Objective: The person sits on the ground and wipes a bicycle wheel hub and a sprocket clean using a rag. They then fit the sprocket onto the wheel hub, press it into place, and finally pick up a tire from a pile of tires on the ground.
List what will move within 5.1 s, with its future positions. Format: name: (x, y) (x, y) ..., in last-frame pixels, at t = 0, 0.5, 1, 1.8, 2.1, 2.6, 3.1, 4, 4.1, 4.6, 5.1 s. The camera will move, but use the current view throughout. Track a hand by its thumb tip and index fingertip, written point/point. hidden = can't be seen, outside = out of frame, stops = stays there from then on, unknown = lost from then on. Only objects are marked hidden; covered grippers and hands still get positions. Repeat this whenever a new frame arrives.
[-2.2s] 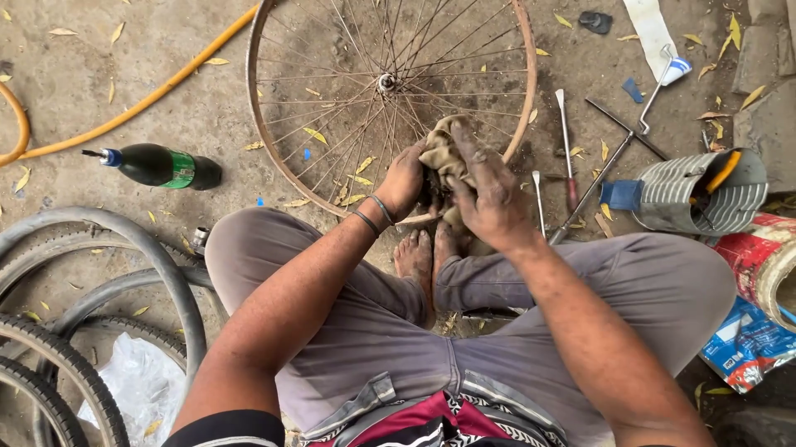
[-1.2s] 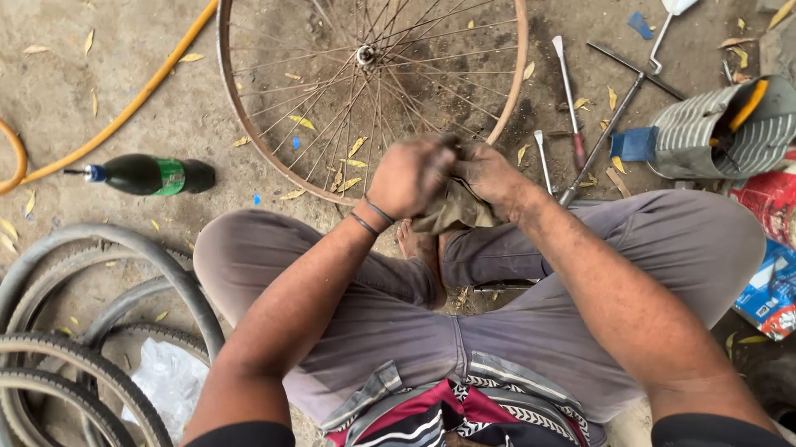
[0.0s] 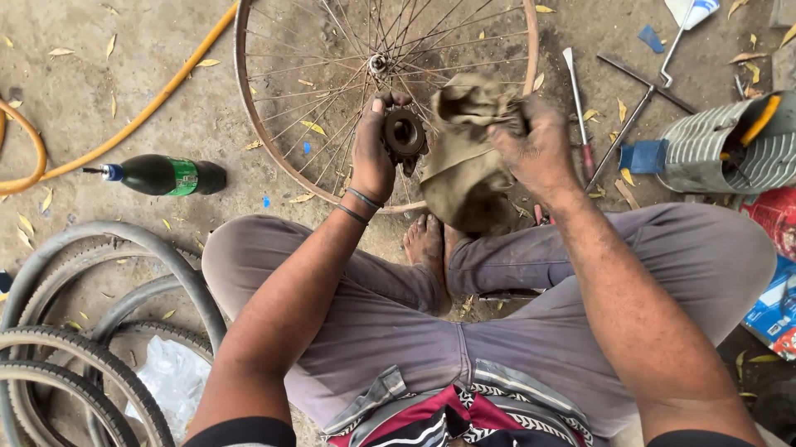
dirty khaki rag: (470, 151) (451, 135) (450, 176) (445, 130) (451, 141) (468, 174) (454, 145) (444, 217) (456, 216) (466, 213) (470, 173)
round metal sprocket: (403, 132) hidden hidden (413, 161) (410, 153) (406, 137) (443, 153) hidden hidden hidden (420, 147)
left hand: (372, 102)/(405, 103) (431, 127)/(441, 146) (443, 139)/(441, 160) (397, 120)/(419, 149) (434, 141)/(436, 158) (375, 105)/(424, 118) (437, 144)/(433, 144) (453, 136)/(446, 165) (463, 140)/(448, 152) (470, 164)/(455, 149) (381, 108)/(436, 134)
right hand: (494, 131)/(506, 127) (446, 164)/(444, 138) (451, 169)/(454, 158) (441, 155)/(456, 132) (451, 166)/(454, 151) (489, 140)/(508, 104) (456, 170)/(462, 141) (452, 171)/(456, 158) (456, 165)/(460, 159) (460, 167)/(451, 164) (478, 131)/(485, 126)

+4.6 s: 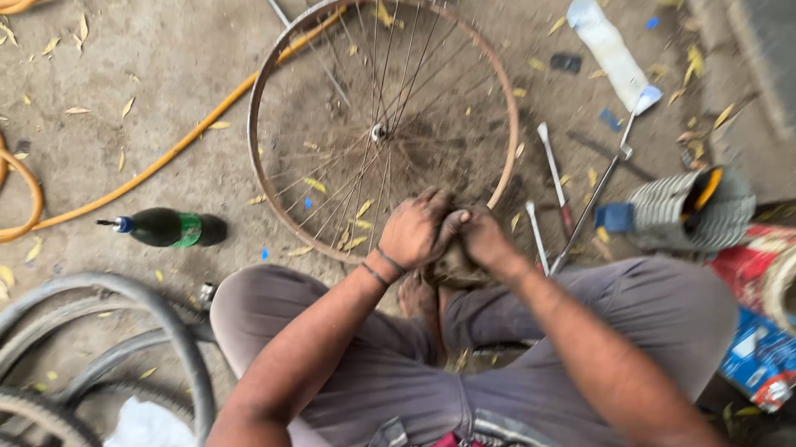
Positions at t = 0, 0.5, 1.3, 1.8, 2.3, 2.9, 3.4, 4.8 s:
dirty khaki rag: (458, 263) (462, 226) (457, 240) (447, 219) (444, 209) (438, 220) (424, 255) (428, 245)
left hand: (463, 218)/(449, 204) (382, 166)/(431, 190) (376, 164)/(423, 188) (432, 199)/(439, 218) (413, 191)/(442, 201) (406, 173)/(418, 212) (435, 190)/(426, 220) (435, 191)/(434, 218)
right hand: (452, 220)/(444, 218) (470, 189)/(476, 185) (469, 186)/(472, 174) (449, 206)/(459, 202) (445, 210)/(456, 201) (460, 214)/(464, 193) (441, 224)/(436, 217) (429, 224)/(442, 208)

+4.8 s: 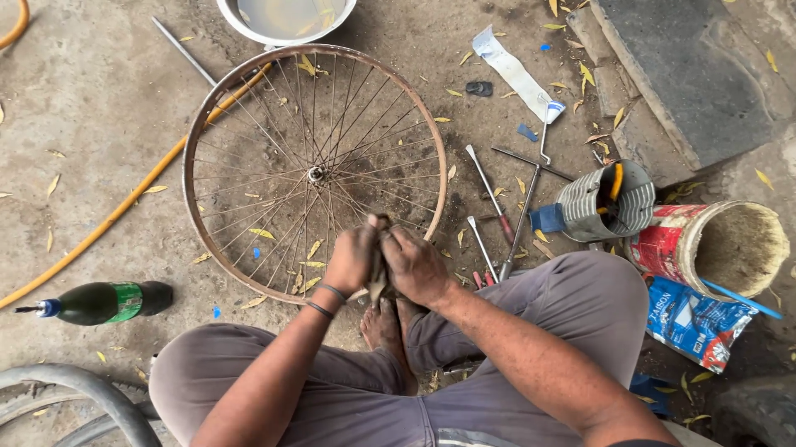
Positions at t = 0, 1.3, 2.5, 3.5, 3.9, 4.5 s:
dirty khaki rag: (378, 273) (408, 232) (406, 226) (409, 262) (406, 266) (405, 281)
round metal sprocket: hidden (377, 224) (377, 222) (395, 227) (399, 226) hidden
left hand: (375, 220)/(380, 246) (356, 211)/(376, 203) (331, 204)/(381, 197) (399, 224)/(411, 204) (394, 228)/(406, 207) (416, 219)/(416, 204)
right hand: (376, 253)/(385, 236) (413, 231)/(397, 218) (395, 241)/(403, 221) (400, 228)/(395, 229) (397, 236)/(396, 235) (401, 238)/(405, 233)

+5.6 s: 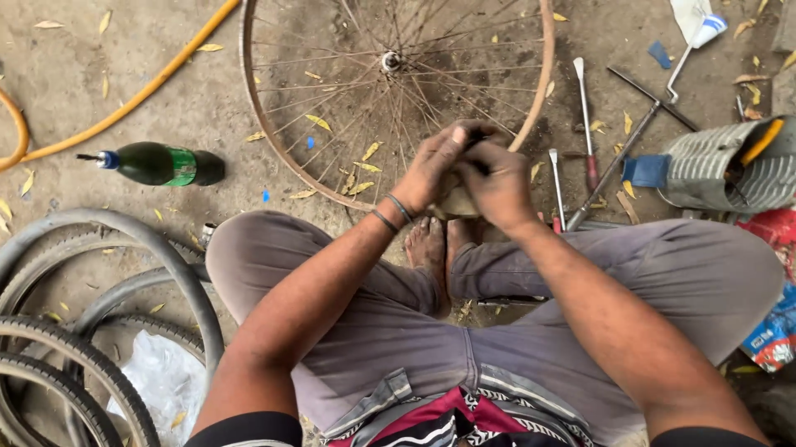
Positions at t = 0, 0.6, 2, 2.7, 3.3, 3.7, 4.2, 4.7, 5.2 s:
dirty khaki rag: (458, 199) (538, 111) (470, 130) (513, 134) (479, 174) (463, 128) (450, 205) (455, 214) (452, 207)
round metal sprocket: (473, 143) (442, 129) hidden (456, 143) (470, 142) (432, 154) (457, 148) stops
left hand: (457, 132)/(490, 128) (382, 90)/(453, 93) (422, 119)/(469, 126) (412, 109)/(471, 113) (463, 154)/(475, 124) (417, 107)/(466, 123) (442, 133)/(469, 123) (481, 138)/(487, 128) (485, 139)/(481, 118)
right hand: (455, 166)/(460, 158) (578, 98)/(587, 77) (461, 159)/(461, 146) (531, 120)/(538, 119) (466, 165)/(460, 162) (474, 183)/(475, 162) (454, 172)/(450, 156) (466, 166)/(467, 157) (474, 167)/(464, 142)

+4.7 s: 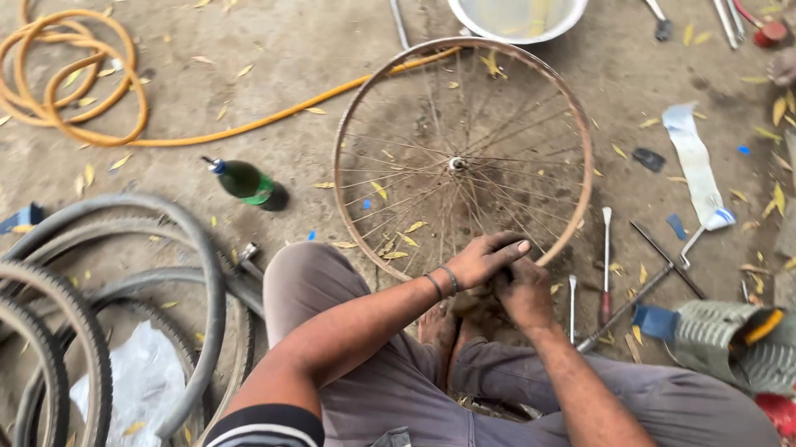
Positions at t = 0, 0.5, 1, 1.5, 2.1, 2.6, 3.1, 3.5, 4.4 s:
dirty khaki rag: (483, 304) (481, 297) (547, 252) (489, 267) (603, 297) (630, 299) stops
round metal sprocket: (533, 246) (525, 248) (516, 250) (495, 240) (489, 242) (542, 265) (584, 253) (595, 251) (563, 284)
left hand: (521, 247)/(525, 240) (521, 249)/(520, 231) (493, 244)/(512, 238) (484, 239)/(490, 225) (484, 251)/(486, 238) (489, 251)/(502, 232) (454, 270)/(450, 251) (384, 203)/(346, 205) unknown
right hand: (498, 267)/(501, 259) (504, 270)/(501, 246) (574, 238)/(581, 230) (497, 270)/(500, 250) (647, 281)/(674, 254) (500, 290)/(517, 248) (606, 232)/(544, 243) (629, 222)/(564, 221) (536, 282)/(559, 259)

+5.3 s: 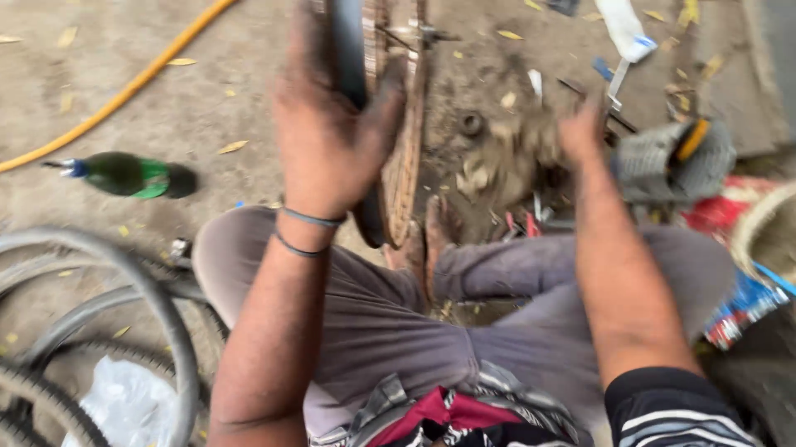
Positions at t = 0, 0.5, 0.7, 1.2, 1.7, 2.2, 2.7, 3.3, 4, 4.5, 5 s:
dirty khaki rag: (520, 155) (605, 54) (529, 100) (447, 105) (528, 156) (509, 129) (452, 160) (514, 98) (431, 174) (447, 169) (502, 189)
rusty spoked bicycle wheel: (388, 40) (399, 50) (397, 55) (430, 35) (528, 35) (488, 41) (437, 76) (417, 72) (419, 58) (451, 107) (431, 76)
left hand: (397, 74)/(327, 5) (380, 90)/(322, 53) (392, 114)/(339, 69) (387, 103)/(324, 30) (330, 109)/(318, 92) (100, 26)/(158, 6) (375, 121)/outside (420, 45)/outside (431, 91)/outside (420, 111)/(384, 48) (406, 56)/(394, 31)
right hand: (556, 95)/(583, 72) (709, 32)/outside (549, 81)/(560, 52) (436, 93)/(446, 70) (499, 94)/(502, 84) (467, 91)/(469, 88) (427, 124)/(433, 117) (553, 60)/(569, 56) (436, 125)/(459, 93) (440, 149)/(454, 120) (477, 171)/(511, 131)

